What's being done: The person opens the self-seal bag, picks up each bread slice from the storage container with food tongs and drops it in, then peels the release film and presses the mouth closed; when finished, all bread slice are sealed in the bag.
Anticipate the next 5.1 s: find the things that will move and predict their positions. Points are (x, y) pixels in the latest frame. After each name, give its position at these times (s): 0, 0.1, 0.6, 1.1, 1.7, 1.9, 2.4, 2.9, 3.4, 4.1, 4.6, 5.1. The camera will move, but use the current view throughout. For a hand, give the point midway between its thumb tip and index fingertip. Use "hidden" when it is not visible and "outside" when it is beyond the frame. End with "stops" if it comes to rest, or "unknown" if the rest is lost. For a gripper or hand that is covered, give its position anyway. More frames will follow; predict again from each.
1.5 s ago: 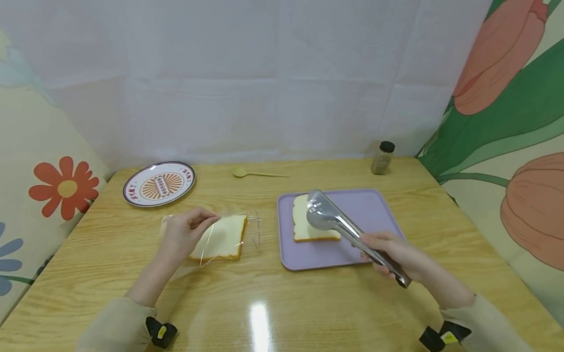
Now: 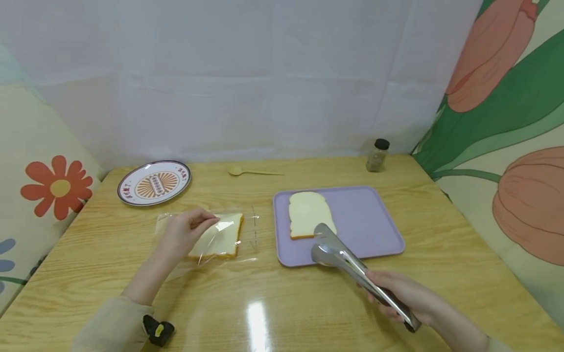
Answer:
metal food tongs: (363, 277) (361, 274) (353, 270) (354, 265) (340, 245) (339, 242) (340, 242) (338, 239) (332, 236) (323, 244) (320, 249) (318, 250)
white bread slice: (311, 214) (311, 214) (311, 214) (316, 211) (317, 212) (317, 211) (318, 211) (313, 207) (294, 212) (279, 229) (272, 239) (269, 242)
right hand: (343, 280) (340, 277) (333, 273) (335, 271) (322, 252) (321, 248) (321, 245) (321, 247) (315, 242) (309, 250) (306, 253) (306, 254)

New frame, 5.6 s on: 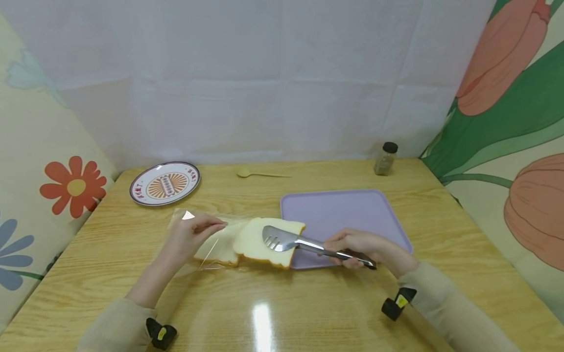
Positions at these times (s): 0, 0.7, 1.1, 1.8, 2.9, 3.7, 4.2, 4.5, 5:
metal food tongs: (318, 248) (314, 245) (308, 244) (308, 235) (298, 235) (292, 237) stops
white bread slice: (269, 242) (266, 242) (258, 241) (258, 235) (250, 236) (244, 239) stops
right hand: (304, 251) (301, 247) (295, 246) (294, 237) (287, 238) (280, 240) stops

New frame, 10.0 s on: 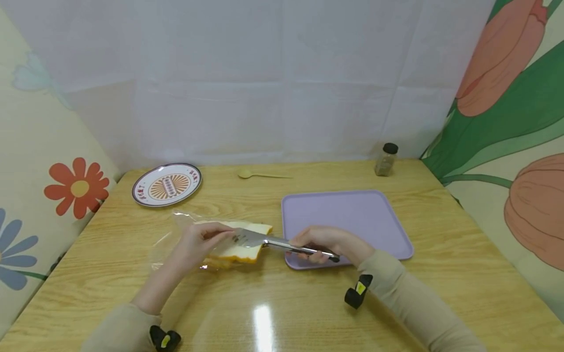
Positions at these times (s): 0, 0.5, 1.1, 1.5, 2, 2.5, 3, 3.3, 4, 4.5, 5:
metal food tongs: (285, 245) (285, 246) (303, 253) (300, 250) (304, 240) (301, 245) (305, 238) (302, 238) (296, 251) (295, 250) (288, 255)
white bread slice: (236, 242) (236, 246) (237, 240) (237, 236) (235, 234) (233, 244) (233, 243) (228, 244) (225, 247) (226, 240) (219, 248)
right hand: (272, 249) (274, 250) (291, 257) (288, 255) (291, 245) (290, 249) (292, 242) (288, 242) (284, 253) (282, 254) (274, 258)

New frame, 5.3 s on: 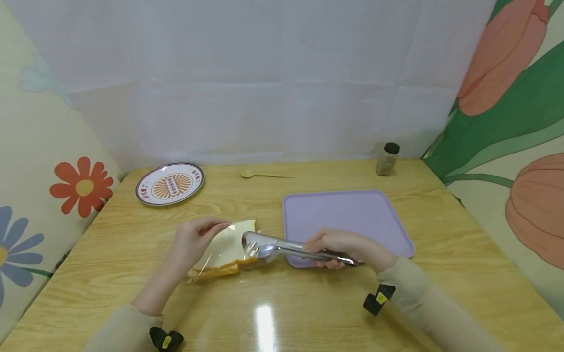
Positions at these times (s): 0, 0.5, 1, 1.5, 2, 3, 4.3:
metal food tongs: (299, 250) (332, 241) (389, 223) (425, 220) (434, 220) (432, 223) (435, 225)
right hand: (287, 255) (323, 249) (372, 226) (404, 221) (416, 224) (418, 220) (257, 258)

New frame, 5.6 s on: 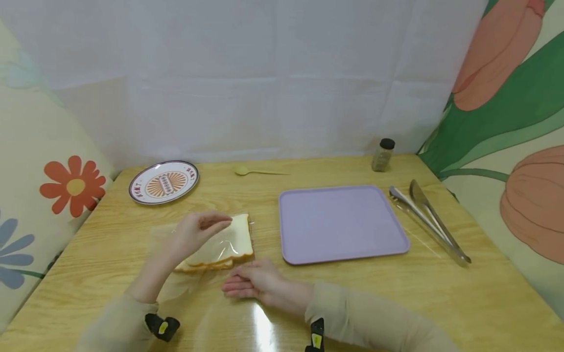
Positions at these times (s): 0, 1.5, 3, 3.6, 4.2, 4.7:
white bread slice: (219, 241) (219, 242) (230, 198) (234, 198) (234, 197) (239, 209)
clear self-seal plastic bag: (204, 244) (210, 246) (231, 202) (234, 198) (234, 197) (239, 212)
left hand: (213, 219) (209, 213) (172, 183) (174, 183) (175, 181) (185, 189)
right hand: (214, 271) (225, 261) (256, 180) (260, 175) (259, 174) (255, 189)

